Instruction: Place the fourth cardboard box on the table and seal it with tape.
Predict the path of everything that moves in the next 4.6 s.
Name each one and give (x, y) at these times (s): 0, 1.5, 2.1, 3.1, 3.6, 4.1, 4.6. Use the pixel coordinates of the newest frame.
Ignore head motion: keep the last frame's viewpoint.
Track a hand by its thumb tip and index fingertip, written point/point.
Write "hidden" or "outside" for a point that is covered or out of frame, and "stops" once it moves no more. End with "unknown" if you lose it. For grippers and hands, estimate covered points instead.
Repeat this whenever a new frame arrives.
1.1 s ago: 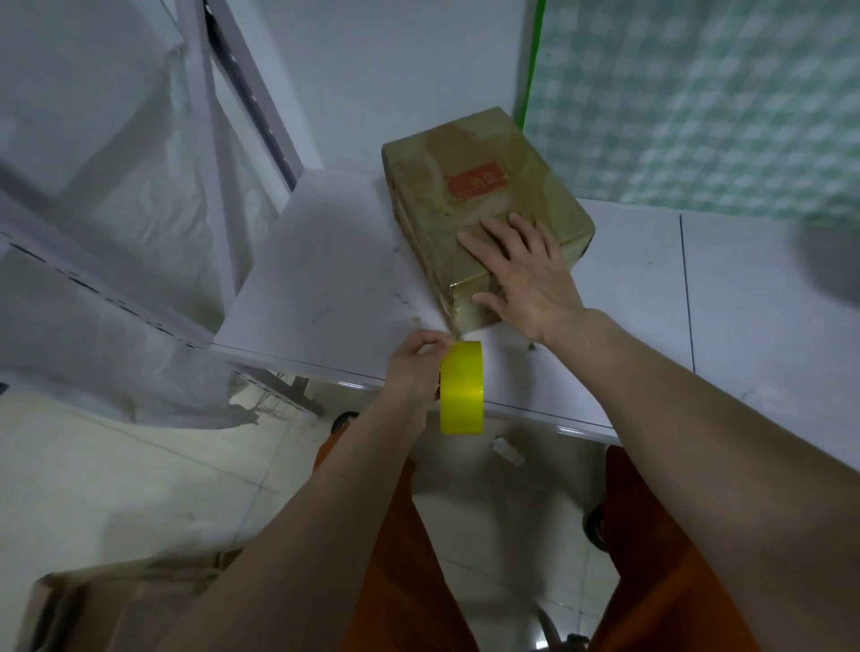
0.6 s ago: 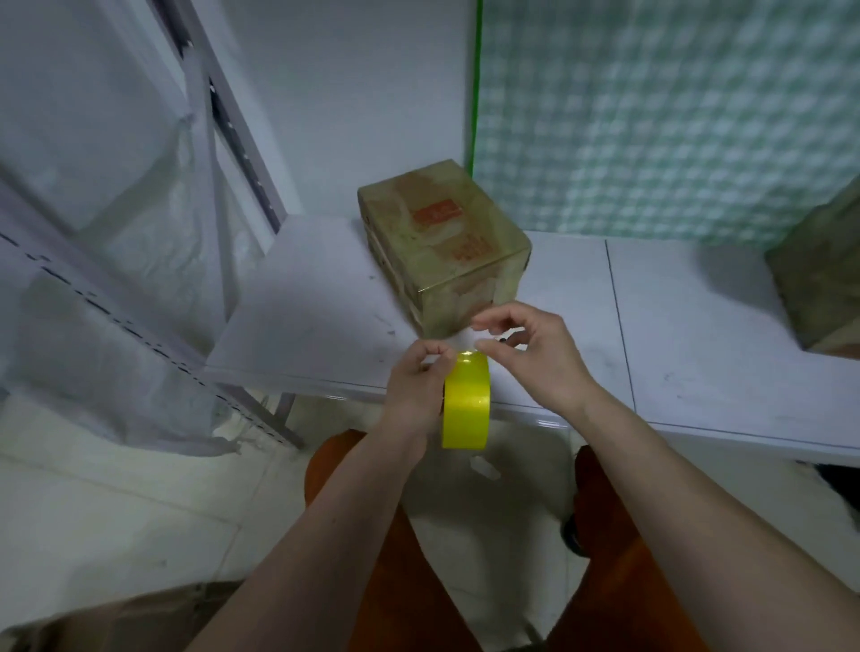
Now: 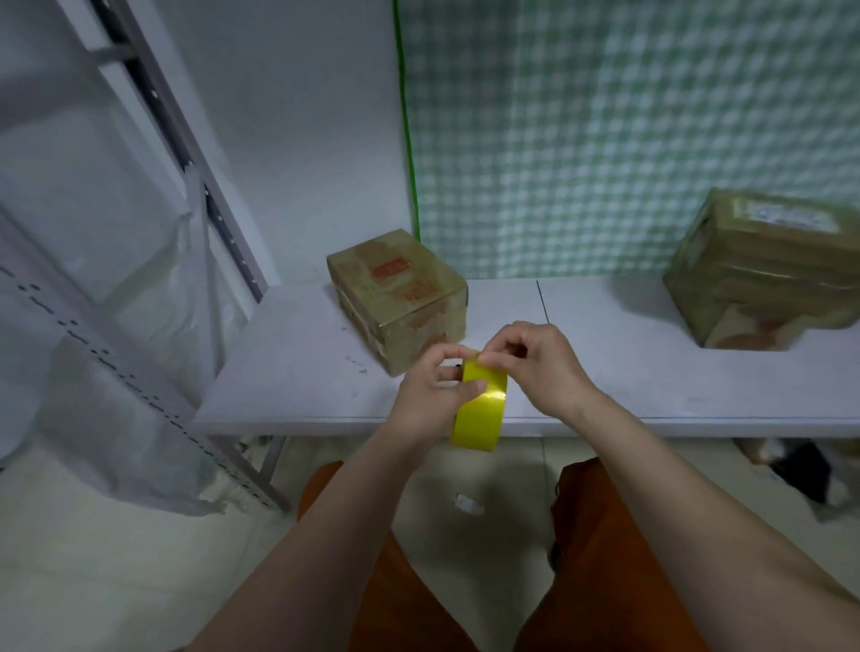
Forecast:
yellow tape roll: (480, 403) (488, 415) (491, 421) (529, 388) (559, 343) (599, 352) (594, 356)
left hand: (488, 384)/(476, 357) (482, 366)/(485, 371) (492, 378)/(494, 377) (540, 381)/(523, 360) (563, 378)/(575, 361) (515, 381)/(511, 366) (434, 352)/(419, 315)
right hand: (477, 360)/(482, 365) (492, 359)/(484, 344) (493, 369)/(491, 370) (568, 351)/(570, 323) (579, 378)/(579, 364) (606, 370)/(607, 359) (511, 326)/(517, 307)

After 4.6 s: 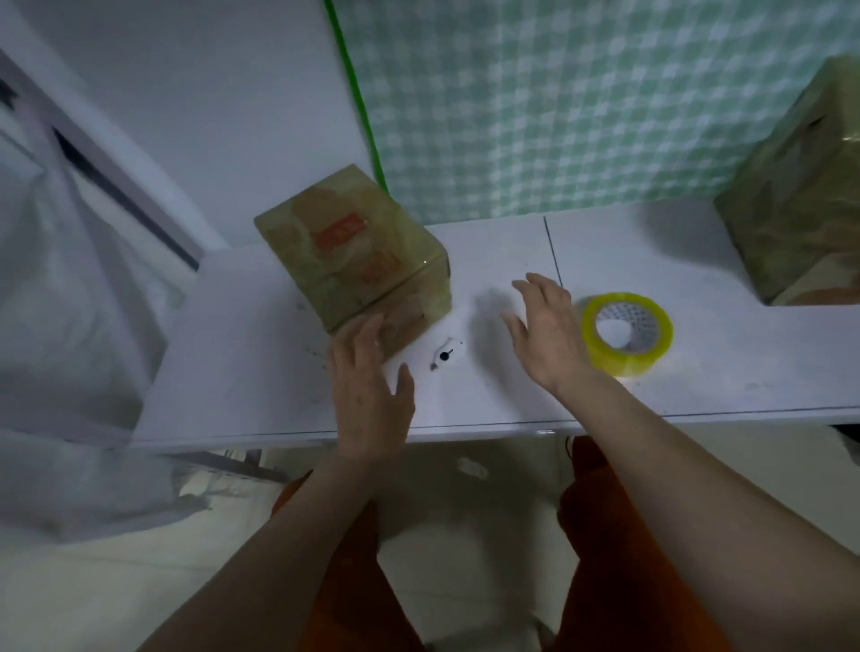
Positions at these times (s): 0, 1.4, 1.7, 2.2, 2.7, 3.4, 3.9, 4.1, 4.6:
taped cardboard box with red print: (355, 259) (318, 347) (319, 346) (325, 351) (323, 357) (475, 243) (619, 190) (628, 218) (625, 216)
left hand: (403, 366)/(375, 318) (295, 405)/(274, 361) (282, 388)/(265, 360) (218, 365)/(184, 370) (177, 405)/(180, 387) (362, 269)/(363, 227) (536, 186)/(527, 160) (571, 190)/(554, 189) (557, 200)/(543, 188)
right hand: (510, 313)/(517, 281) (360, 359)/(405, 329) (350, 355)/(391, 340) (323, 410)/(363, 365) (391, 363)/(361, 348) (618, 207)/(589, 185) (740, 188)/(764, 153) (732, 218)/(760, 193) (729, 196)/(755, 186)

